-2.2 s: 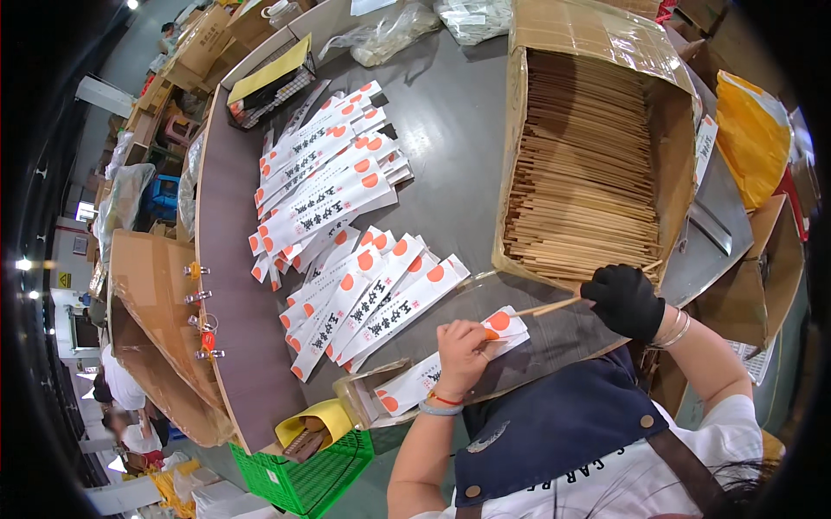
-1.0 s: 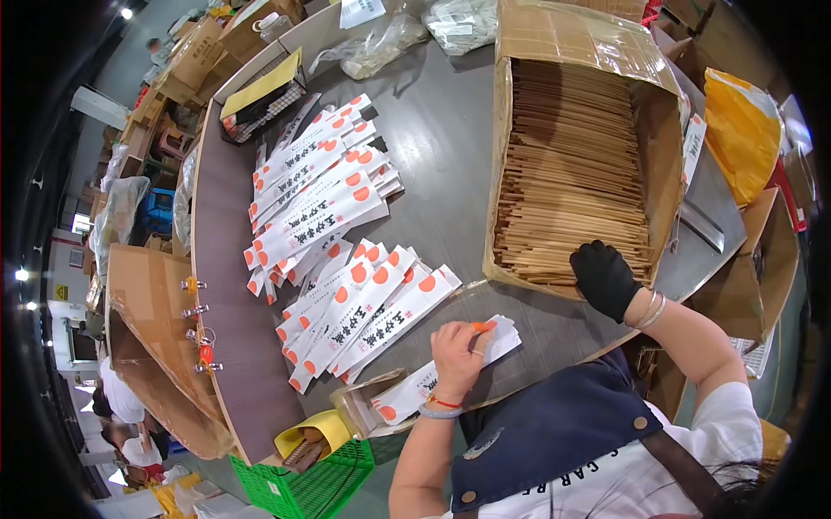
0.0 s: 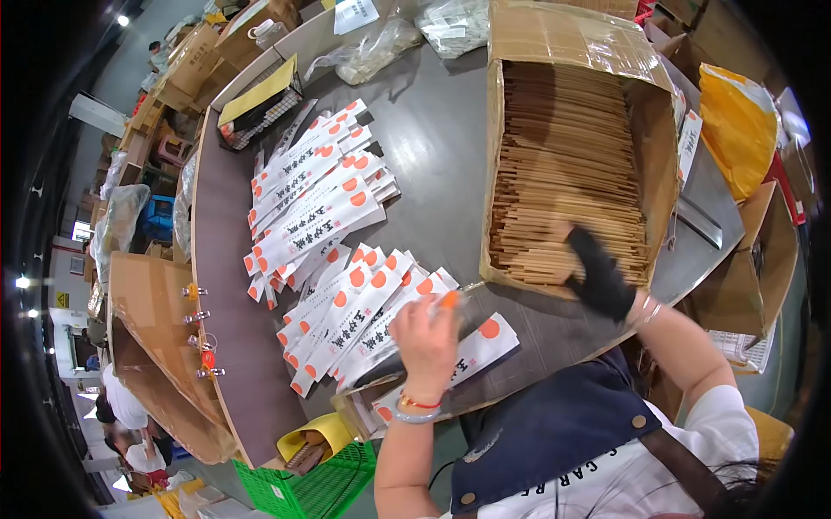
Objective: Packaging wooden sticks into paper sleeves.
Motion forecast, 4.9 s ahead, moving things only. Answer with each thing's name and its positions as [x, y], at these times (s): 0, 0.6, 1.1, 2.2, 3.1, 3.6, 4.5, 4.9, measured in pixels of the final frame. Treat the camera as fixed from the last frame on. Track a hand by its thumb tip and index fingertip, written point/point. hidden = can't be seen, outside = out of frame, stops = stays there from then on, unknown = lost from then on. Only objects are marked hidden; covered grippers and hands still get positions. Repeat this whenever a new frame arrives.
white paper sleeve with orange dots: [403, 340] [366, 350] [366, 350] hidden hidden hidden hidden hidden
white paper sleeve with orange dots: hidden hidden hidden [438, 376] [365, 346] [365, 346] [365, 346] hidden
white paper sleeve with orange dots: hidden hidden hidden hidden [440, 377] [441, 374] [436, 348] [382, 357]
left hand: [473, 328]/[469, 311] [487, 342]/[478, 333] [495, 350]/[484, 344] [487, 353]/[478, 349] [485, 352]/[473, 337] [487, 348]/[477, 338] [486, 337]/[489, 327] [483, 349]/[471, 334]
right hand: [561, 280]/[555, 255] [593, 265]/[585, 253] [580, 311]/[565, 307] [582, 306]/[579, 296] [579, 271]/[576, 259] [586, 265]/[582, 254] [544, 332]/[528, 305] [582, 283]/[583, 276]

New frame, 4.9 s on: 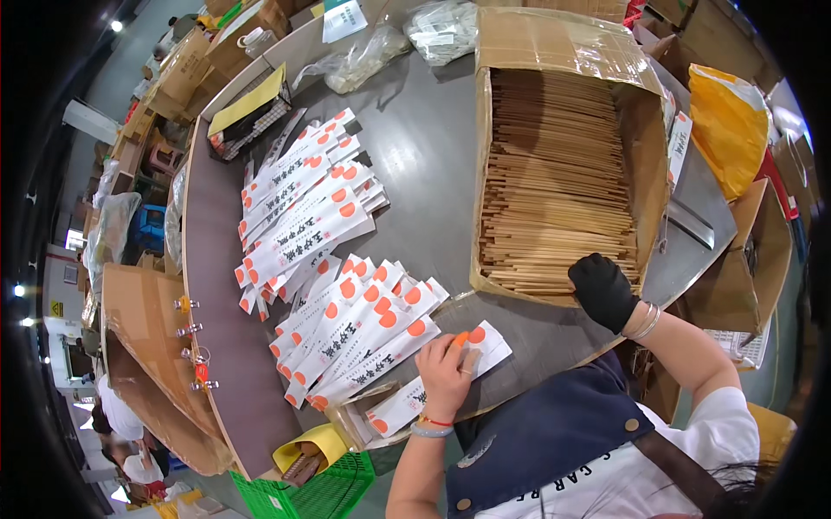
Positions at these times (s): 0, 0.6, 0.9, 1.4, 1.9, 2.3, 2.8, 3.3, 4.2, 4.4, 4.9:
white paper sleeve with orange dots: [435, 380] [436, 378] [434, 375] [437, 369] [448, 355] [377, 367] [377, 367] [377, 367] [377, 367] hidden hidden
white paper sleeve with orange dots: hidden hidden hidden hidden hidden [436, 384] [434, 385] [433, 382] [454, 340] [356, 334] [356, 334]
left hand: [478, 355]/[466, 341] [486, 360]/[475, 353] [469, 352]/[459, 347] [481, 357]/[472, 347] [511, 357]/[515, 345] [450, 345]/[439, 333] [480, 356]/[469, 348] [475, 359]/[466, 351] [506, 347]/[504, 328] [454, 338]/[440, 319] [462, 356]/[450, 339]
right hand: [576, 287]/[576, 280] [576, 320]/[570, 312] [568, 319]/[569, 311] [575, 323]/[579, 315] [533, 347]/[513, 307] [574, 277]/[573, 264] [575, 293]/[576, 283] [582, 292]/[578, 280] [526, 315]/[509, 273] [532, 149]/[531, 116] [537, 189]/[545, 161]

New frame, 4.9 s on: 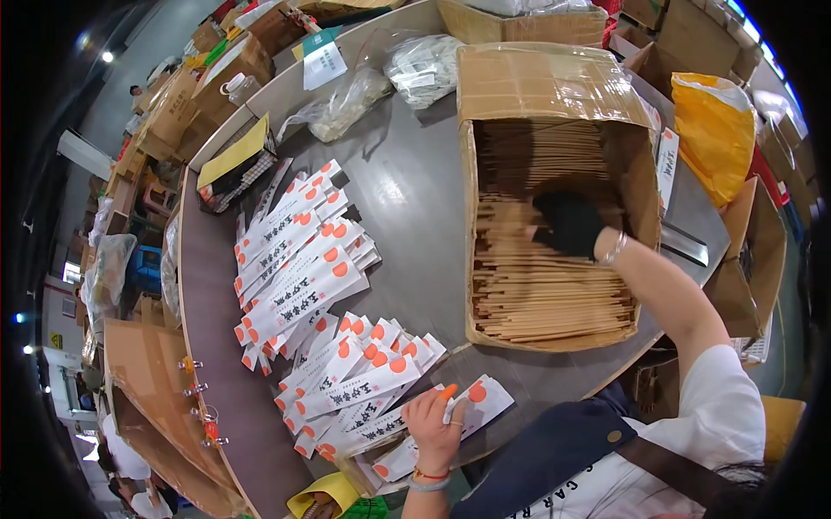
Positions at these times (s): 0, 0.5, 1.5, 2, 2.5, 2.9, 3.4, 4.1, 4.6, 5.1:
white paper sleeve with orange dots: [443, 429] [443, 429] [439, 429] [436, 433] [451, 421] [372, 429] stops
white paper sleeve with orange dots: hidden hidden hidden hidden hidden [440, 429] [436, 431] [397, 396] [311, 378] [311, 378]
pair of wooden sticks: hidden hidden [567, 353] [558, 371] hidden hidden hidden hidden hidden hidden
pair of wooden sticks: hidden hidden hidden hidden hidden hidden hidden hidden [577, 301] [546, 377]
left hand: [465, 403]/[452, 389] [477, 412]/[463, 400] [487, 405]/[472, 394] [484, 407]/[477, 400] [491, 402]/[486, 392] [480, 401]/[469, 388] [484, 409]/[474, 404] [475, 393]/[466, 380] [480, 401]/[468, 397] [508, 404]/[501, 398]
right hand: [529, 233]/[536, 201] [561, 297]/[561, 255] [577, 356]/[567, 349] [569, 374]/[564, 367] [544, 371]/[531, 343] [576, 310]/[573, 301] [578, 366]/[561, 359] [556, 347]/[543, 324] [582, 316]/[576, 308] [557, 370]/[552, 359]

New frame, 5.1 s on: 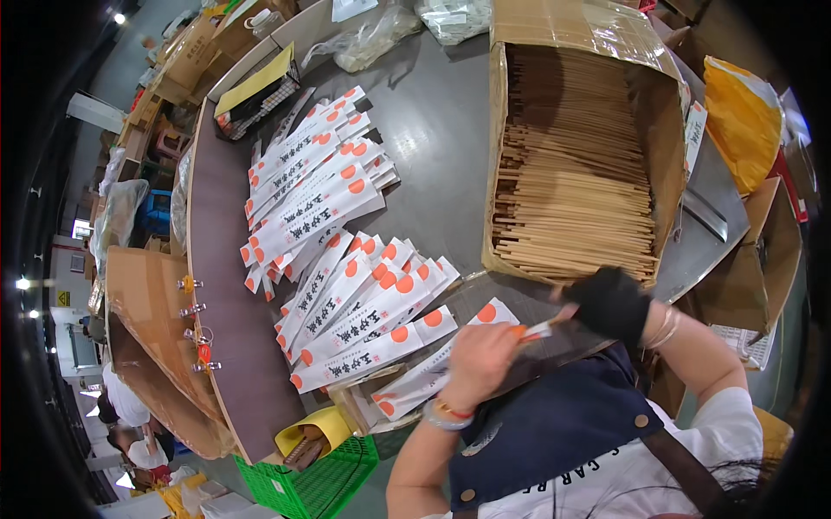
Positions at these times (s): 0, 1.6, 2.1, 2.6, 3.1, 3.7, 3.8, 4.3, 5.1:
white paper sleeve with orange dots: hidden [456, 361] [465, 352] [360, 357] [360, 357] [360, 357] hidden hidden hidden
white paper sleeve with orange dots: hidden hidden hidden [448, 360] [445, 362] [461, 352] [475, 333] [356, 325] [356, 325]
pair of wooden sticks: hidden [607, 294] [565, 327] hidden hidden hidden hidden hidden hidden
pair of wooden sticks: hidden hidden hidden hidden [576, 285] [567, 311] hidden hidden hidden
left hand: [520, 342]/[513, 334] [519, 341]/[514, 331] [531, 342]/[527, 332] [482, 327]/[477, 307] [492, 330]/[481, 321] [531, 342]/[530, 326] [525, 334]/[525, 323] [491, 332]/[482, 318] [508, 332]/[507, 319]
right hand: [573, 312]/[569, 300] [584, 312]/[563, 305] [565, 346]/[570, 320] [598, 252]/[596, 238] [618, 284]/[620, 278] [575, 304]/[562, 284] [551, 320]/[539, 280] [608, 265]/[606, 253] [572, 303]/[567, 259]

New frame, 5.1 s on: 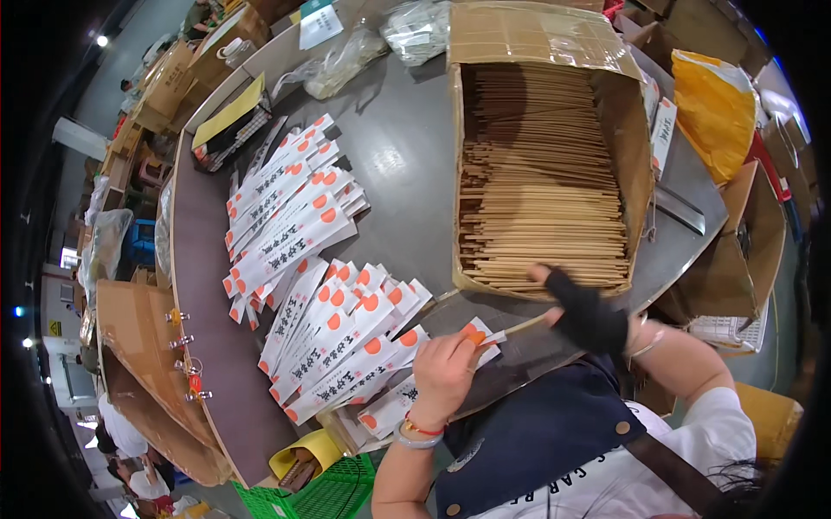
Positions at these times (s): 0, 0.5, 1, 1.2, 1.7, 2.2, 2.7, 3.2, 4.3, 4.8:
white paper sleeve with orange dots: [428, 371] [349, 336] [349, 336] [349, 336] hidden hidden hidden hidden hidden hidden
white paper sleeve with orange dots: hidden [429, 379] [425, 380] [449, 374] [358, 361] stops
white paper sleeve with orange dots: hidden hidden hidden hidden [426, 383] [425, 383] [429, 373] [328, 352] stops
white paper sleeve with orange dots: hidden hidden hidden hidden hidden hidden hidden [427, 380] [427, 380] [448, 372]
pair of wooden sticks: hidden hidden [562, 310] [538, 331] hidden hidden hidden hidden hidden hidden
pair of wooden sticks: hidden hidden hidden hidden hidden [560, 304] [530, 314] hidden hidden hidden
pair of wooden sticks: hidden hidden hidden hidden hidden hidden hidden hidden [560, 321] [532, 332]
left hand: [481, 348]/[479, 336] [469, 349]/[457, 334] [468, 352]/[458, 350] [500, 352]/[488, 347] [477, 355]/[463, 339] [476, 356]/[463, 352] [485, 350]/[486, 340] [473, 349]/[458, 335] [477, 359]/[466, 352] [492, 359]/[488, 351]
right hand: [542, 315]/[532, 274] [572, 282]/[570, 272] [590, 307]/[585, 300] [551, 332]/[546, 326] [565, 267]/[561, 254] [579, 299]/[573, 294] [547, 304]/[536, 273] [570, 266]/[568, 261] [570, 322]/[562, 311] [544, 325]/[550, 322]

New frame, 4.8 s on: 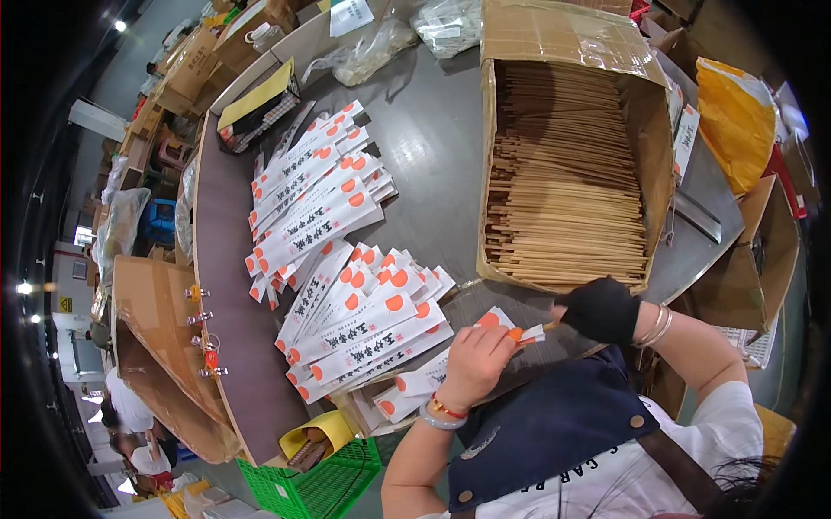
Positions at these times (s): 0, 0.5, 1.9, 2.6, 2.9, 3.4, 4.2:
white paper sleeve with orange dots: [467, 359] [367, 308] stops
white paper sleeve with orange dots: hidden [446, 367] [444, 365] [372, 301] [329, 308] stops
left hand: [511, 348]/[508, 341] [474, 327]/[462, 305] [492, 348]/[484, 344] [465, 320]/[457, 299] [489, 340]/[481, 331] stops
right hand: [563, 320]/[568, 318] [594, 264]/[589, 247] [584, 304]/[574, 297] [582, 267]/[580, 230] [586, 256]/[587, 251] stops

